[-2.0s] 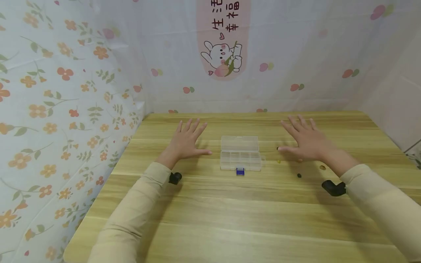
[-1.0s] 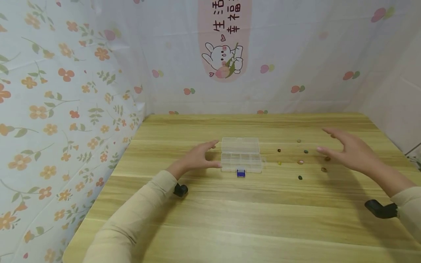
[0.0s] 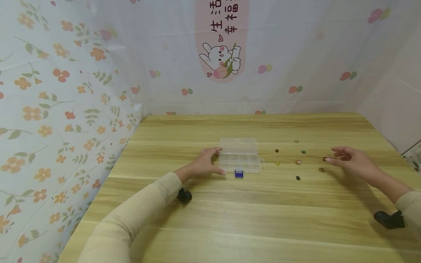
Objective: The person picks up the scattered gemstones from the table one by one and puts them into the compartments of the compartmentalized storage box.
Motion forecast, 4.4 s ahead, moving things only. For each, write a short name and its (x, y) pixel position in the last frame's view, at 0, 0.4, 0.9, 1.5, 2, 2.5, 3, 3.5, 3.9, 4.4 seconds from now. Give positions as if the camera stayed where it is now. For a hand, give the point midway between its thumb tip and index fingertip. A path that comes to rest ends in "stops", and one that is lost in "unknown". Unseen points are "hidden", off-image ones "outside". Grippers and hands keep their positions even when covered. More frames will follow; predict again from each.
red oval gemstone: (325, 159) (325, 159) (325, 159) (325, 159) (325, 159) (326, 158) (322, 152) (297, 146) (279, 145) (257, 146)
right hand: (333, 154) (331, 156) (328, 158) (327, 158) (326, 159) (327, 159) (321, 153) (298, 147) (279, 146) (259, 148)

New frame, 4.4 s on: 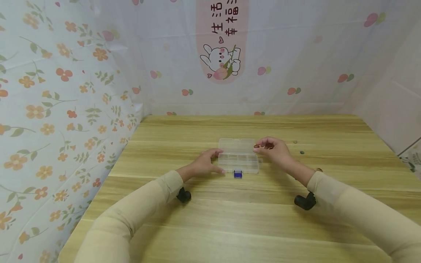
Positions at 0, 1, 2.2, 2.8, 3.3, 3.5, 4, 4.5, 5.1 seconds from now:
red oval gemstone: (257, 146) (232, 152) (224, 155) stops
right hand: (258, 148) (232, 153) (225, 156) (225, 155) (232, 151) (237, 149) (254, 147) (272, 153) (299, 156)

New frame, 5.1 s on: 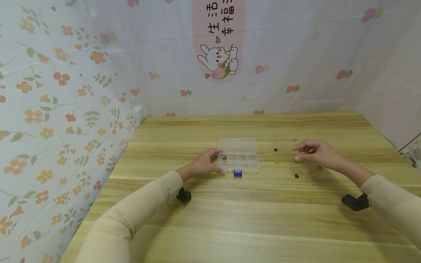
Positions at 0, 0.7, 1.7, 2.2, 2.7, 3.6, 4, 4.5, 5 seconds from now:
amber-brown oval gemstone: (320, 167) (320, 167) (320, 167) (320, 167) (320, 168) (307, 158) (292, 152) (273, 149) (255, 147)
right hand: (298, 155) (318, 162) (321, 169) (322, 169) (322, 169) (308, 159) (294, 154) (274, 152) (257, 148)

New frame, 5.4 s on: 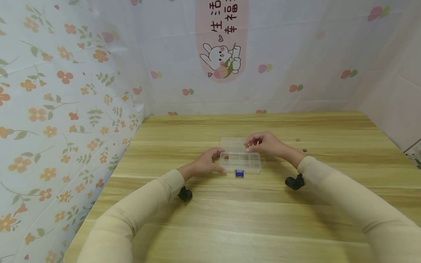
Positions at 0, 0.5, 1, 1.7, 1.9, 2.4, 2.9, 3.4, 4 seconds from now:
amber-brown oval gemstone: (247, 146) (238, 149) (235, 154) (234, 155) (235, 155) (235, 157) stops
right hand: (248, 148) (240, 151) (236, 156) (235, 158) (234, 158) (236, 155) (245, 150) (258, 147) (278, 146)

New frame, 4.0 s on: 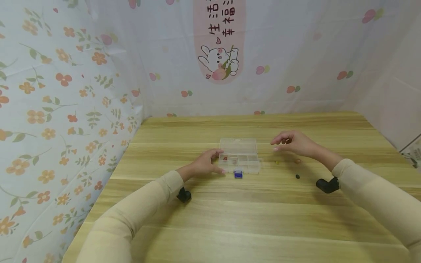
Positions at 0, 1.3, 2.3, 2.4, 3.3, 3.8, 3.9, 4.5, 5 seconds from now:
peach-pink oval gemstone: (298, 161) (298, 161) (299, 161) (299, 161) (298, 161) (296, 158) (294, 157) (283, 153) (269, 149)
right hand: (276, 146) (300, 160) (299, 163) (299, 163) (299, 162) (296, 159) (294, 158) (283, 153) (269, 150)

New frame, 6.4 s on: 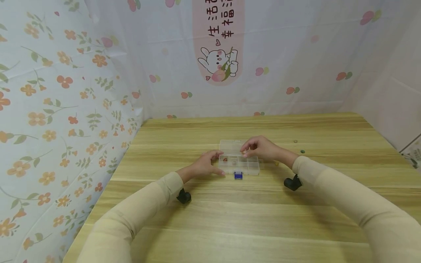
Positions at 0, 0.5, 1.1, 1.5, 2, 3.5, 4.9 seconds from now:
right hand: (245, 154) (243, 157) (243, 158) (243, 158) (244, 158) (282, 142) (304, 148)

